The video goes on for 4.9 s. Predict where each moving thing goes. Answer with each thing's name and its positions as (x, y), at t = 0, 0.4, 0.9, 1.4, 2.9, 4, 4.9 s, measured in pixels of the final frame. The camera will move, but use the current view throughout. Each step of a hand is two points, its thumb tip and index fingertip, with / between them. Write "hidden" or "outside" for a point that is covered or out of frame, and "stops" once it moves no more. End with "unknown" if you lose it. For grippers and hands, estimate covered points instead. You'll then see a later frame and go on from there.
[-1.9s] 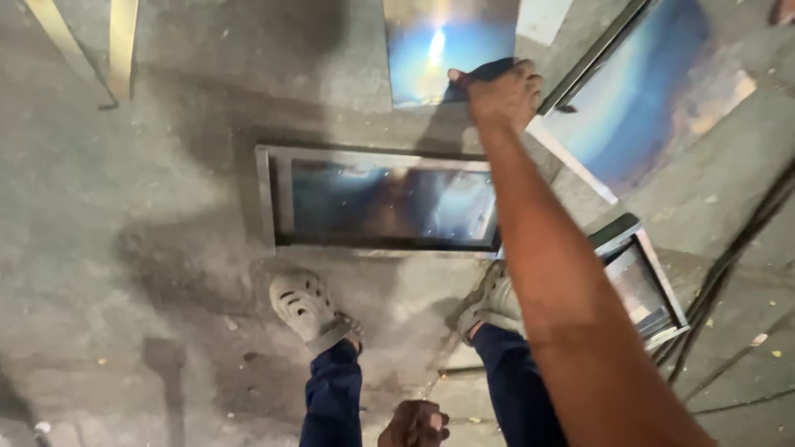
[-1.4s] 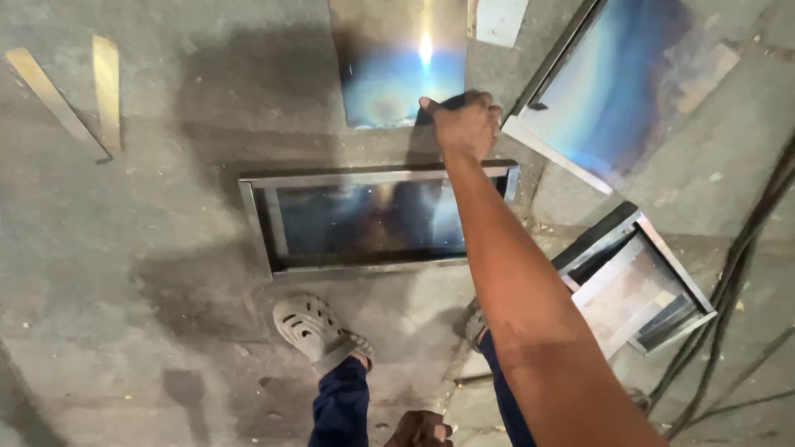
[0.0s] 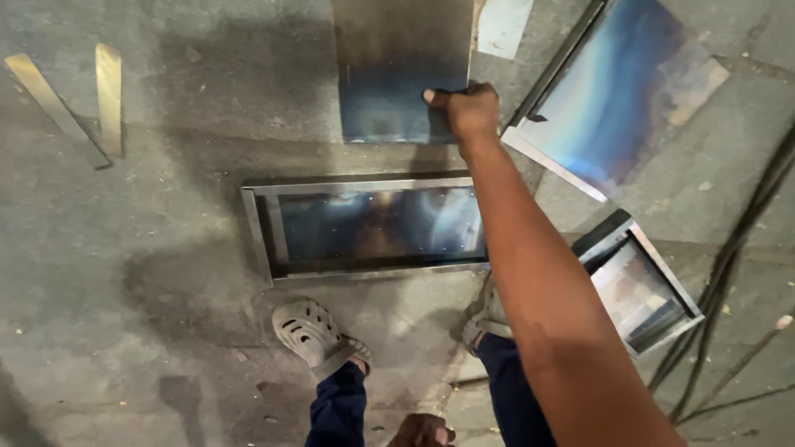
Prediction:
small heat-tinted steel sheet: (404, 65) (593, 109) (571, 110) (554, 105) (518, 86) hidden hidden
left hand: (428, 420)/(437, 417) (421, 440)/(420, 437) (421, 441)/(418, 438) (424, 431)/(422, 431) (426, 421)/(426, 418) outside/(410, 439) unknown
right hand: (428, 94)/(453, 93) (611, 169)/(619, 158) (584, 147)/(612, 148) (553, 134)/(579, 131) (556, 111)/(597, 118) unknown

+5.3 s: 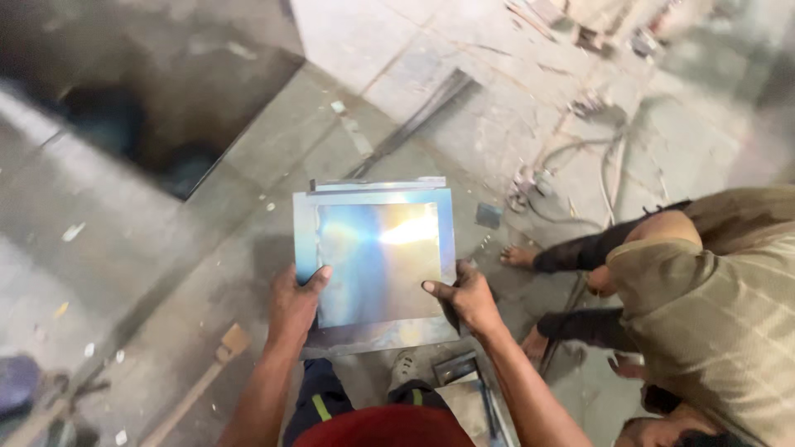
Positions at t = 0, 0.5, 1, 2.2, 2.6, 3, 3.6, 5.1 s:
small heat-tinted steel sheet: (379, 263) (345, 323) (299, 354) (237, 379) (191, 398) (140, 391) (134, 383) (147, 443)
larger steel panel with folded edge: (376, 267) (345, 326) (298, 358) (241, 381) (194, 399) (143, 393) (139, 385) outside
left hand: (332, 270)/(322, 276) (284, 356)/(277, 349) (227, 395)/(231, 388) (176, 431)/(176, 425) (132, 446)/(139, 446) (74, 446)/(80, 437) (78, 429)/(80, 426) outside
right hand: (428, 284)/(435, 269) (406, 327)/(414, 308) (363, 357)/(383, 340) (305, 345)/(318, 342) (255, 363)/(276, 361) (211, 350)/(236, 350) (196, 354)/(213, 347) (206, 410)/(226, 396)

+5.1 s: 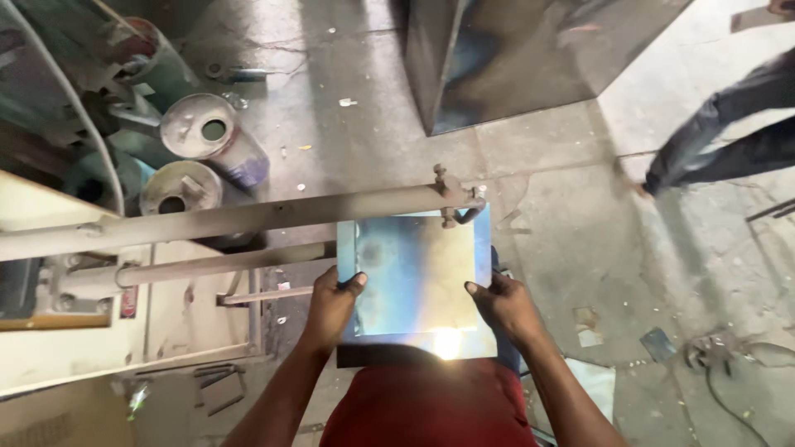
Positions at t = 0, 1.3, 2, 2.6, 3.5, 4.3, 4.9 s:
small heat-tinted steel sheet: (415, 274) (403, 290) (432, 295) (464, 302) (487, 306) (496, 262) (496, 257)
larger steel panel with folded edge: (415, 281) (405, 297) (433, 297) (464, 305) (485, 309) (495, 266) (493, 261)
left hand: (364, 277)/(366, 277) (350, 291)/(346, 291) (379, 290)/(377, 292) (415, 293)/(415, 287) (440, 294)/(428, 282) (438, 283)/(431, 282) (435, 289)/(420, 297)
right hand: (468, 285)/(471, 288) (462, 296)/(479, 311) (485, 299)/(491, 307) (520, 311)/(519, 316) (540, 323)/(542, 334) (549, 290)/(557, 312) (548, 283)/(552, 302)

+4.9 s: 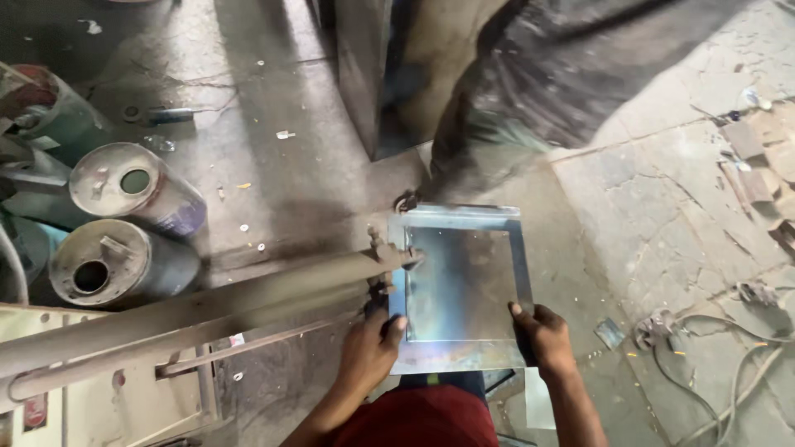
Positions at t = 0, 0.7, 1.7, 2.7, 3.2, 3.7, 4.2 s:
small heat-tinted steel sheet: (461, 284) (465, 267) (463, 239) (447, 226) (444, 256) (447, 258) (421, 277)
larger steel panel with folded edge: (458, 289) (463, 270) (460, 244) (443, 232) (441, 260) (445, 263) (419, 282)
left hand: (402, 326)/(389, 334) (403, 318)/(395, 325) (403, 290)/(396, 289) (380, 281)/(381, 274) (379, 305)/(378, 308) (376, 306)/(372, 310) (348, 332)/(351, 331)
right hand: (514, 305)/(520, 324) (518, 289)/(522, 307) (534, 252)/(521, 263) (515, 248)/(505, 253) (513, 281)/(503, 291) (517, 286)/(507, 292) (493, 303)/(482, 307)

